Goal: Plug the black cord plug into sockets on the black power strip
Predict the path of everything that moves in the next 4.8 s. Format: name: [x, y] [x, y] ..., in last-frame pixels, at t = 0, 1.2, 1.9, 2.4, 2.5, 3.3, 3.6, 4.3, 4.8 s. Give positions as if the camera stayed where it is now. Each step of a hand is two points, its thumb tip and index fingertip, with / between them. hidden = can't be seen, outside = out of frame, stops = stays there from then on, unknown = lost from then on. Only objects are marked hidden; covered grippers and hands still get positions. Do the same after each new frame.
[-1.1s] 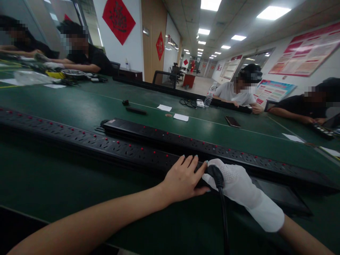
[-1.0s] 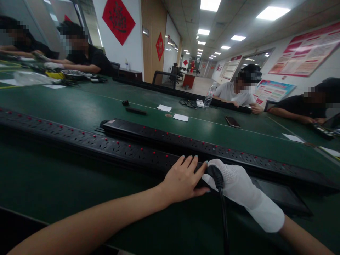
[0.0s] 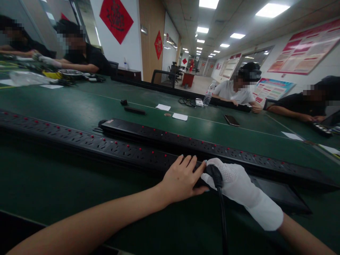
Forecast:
black plug with cord: [215, 174] [214, 174] [215, 174] [215, 174] [215, 174] [214, 174] [222, 164] [213, 163] [200, 164]
right hand: [206, 174]/[207, 166] [206, 174]/[207, 166] [206, 174]/[207, 166] [206, 174]/[207, 166] [206, 174]/[207, 166] [207, 174]/[207, 168] [213, 165]/[211, 162] [205, 157]/[202, 156] [192, 159]/[195, 157]

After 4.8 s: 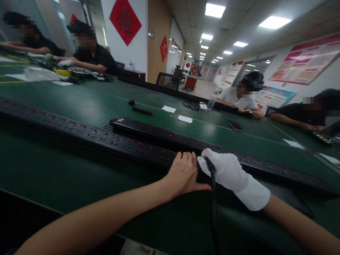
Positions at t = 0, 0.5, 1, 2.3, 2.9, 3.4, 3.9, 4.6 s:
black plug with cord: [210, 165] [208, 172] stops
left hand: [214, 190]/[195, 155] [209, 184]/[203, 152] [209, 184]/[200, 159] [211, 186]/[200, 157] stops
right hand: [203, 159]/[205, 158] [204, 172]/[204, 162] [204, 169]/[203, 162] [203, 175]/[205, 166] [201, 174]/[205, 165] [201, 173]/[204, 166] [201, 172]/[206, 166] [202, 172]/[204, 164]

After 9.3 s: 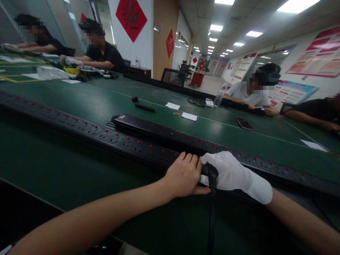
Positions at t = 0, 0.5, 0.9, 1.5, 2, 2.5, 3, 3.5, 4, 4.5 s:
black plug with cord: [210, 173] [210, 174] [211, 176] [256, 192] [271, 182] [242, 177] [234, 185] [237, 186] stops
long black power strip: [159, 156] [159, 156] [161, 157] [178, 166] [174, 164] [175, 165] stops
left hand: [215, 193]/[199, 163] [213, 192]/[199, 159] [215, 193]/[199, 161] [225, 201]/[224, 171] [225, 202]/[227, 173] [224, 202]/[223, 170] [222, 199]/[223, 172] stops
right hand: [203, 177]/[204, 166] [203, 172]/[204, 165] [206, 174]/[203, 168] [244, 187]/[245, 185] [269, 172]/[260, 171] [230, 173]/[231, 171] [226, 184]/[228, 179] [227, 184]/[230, 176] [230, 186]/[232, 174] [231, 187]/[232, 175]

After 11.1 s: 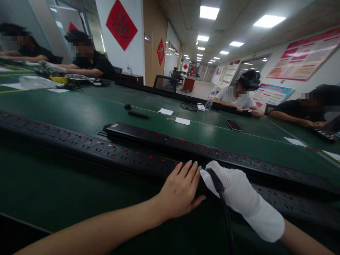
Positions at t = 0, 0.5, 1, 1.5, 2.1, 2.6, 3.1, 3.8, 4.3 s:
black plug with cord: [215, 178] [214, 179] [212, 180] [210, 183] [209, 183] [212, 186] [209, 182] stops
long black power strip: [162, 166] [162, 166] [161, 166] [161, 166] [172, 169] stops
right hand: [205, 175]/[208, 173] [206, 174]/[206, 172] [206, 175]/[207, 172] [208, 176]/[209, 174] [206, 175]/[209, 173] [208, 176]/[216, 177] [202, 176]/[204, 171] [202, 176]/[205, 174] [201, 178]/[205, 174]

